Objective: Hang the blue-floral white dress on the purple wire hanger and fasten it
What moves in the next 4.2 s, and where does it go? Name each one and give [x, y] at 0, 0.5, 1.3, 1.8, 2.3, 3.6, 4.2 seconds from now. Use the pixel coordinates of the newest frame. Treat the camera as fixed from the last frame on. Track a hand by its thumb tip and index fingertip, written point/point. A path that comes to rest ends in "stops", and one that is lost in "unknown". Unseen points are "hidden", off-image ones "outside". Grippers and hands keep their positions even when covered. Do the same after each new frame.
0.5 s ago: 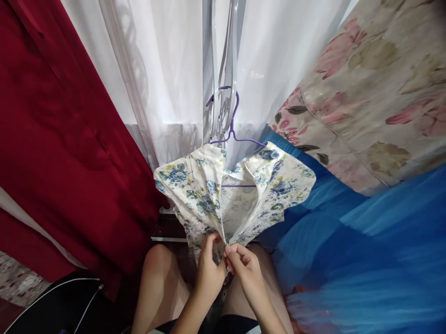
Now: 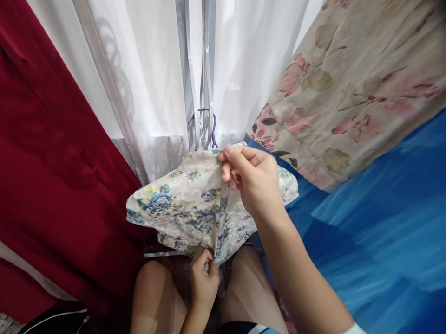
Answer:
blue-floral white dress: [210, 209] [209, 209] [215, 215] [215, 220] [254, 245] [225, 265] [194, 233]
left hand: [212, 262]/[214, 271] [209, 248]/[211, 245] [210, 180]/[206, 181] unknown
right hand: [226, 152]/[221, 169] [223, 192]/[219, 202] [209, 180]/[213, 192] [223, 226]/[227, 240] [232, 251]/[236, 250] unknown

